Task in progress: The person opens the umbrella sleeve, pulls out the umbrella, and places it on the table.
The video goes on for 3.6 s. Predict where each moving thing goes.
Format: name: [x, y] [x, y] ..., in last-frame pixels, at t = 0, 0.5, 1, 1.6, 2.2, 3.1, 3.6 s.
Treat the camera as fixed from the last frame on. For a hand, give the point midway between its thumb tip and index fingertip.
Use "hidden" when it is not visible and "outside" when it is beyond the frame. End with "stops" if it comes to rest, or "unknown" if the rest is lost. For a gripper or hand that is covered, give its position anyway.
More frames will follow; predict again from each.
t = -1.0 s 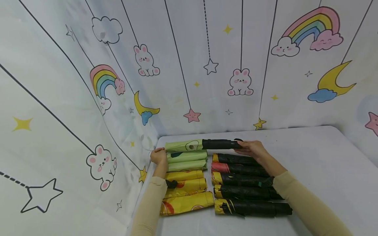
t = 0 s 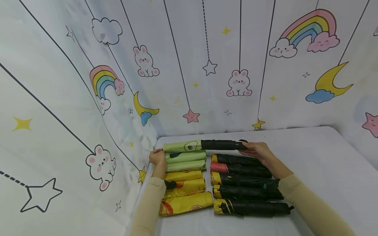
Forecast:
black folded umbrella with yellow tip: [221, 145] [224, 145] [227, 146] [232, 146] [236, 148] [240, 150] [241, 151]
right hand: [245, 144] [248, 144] [252, 145] [256, 146] [261, 148] [267, 148] [268, 149]

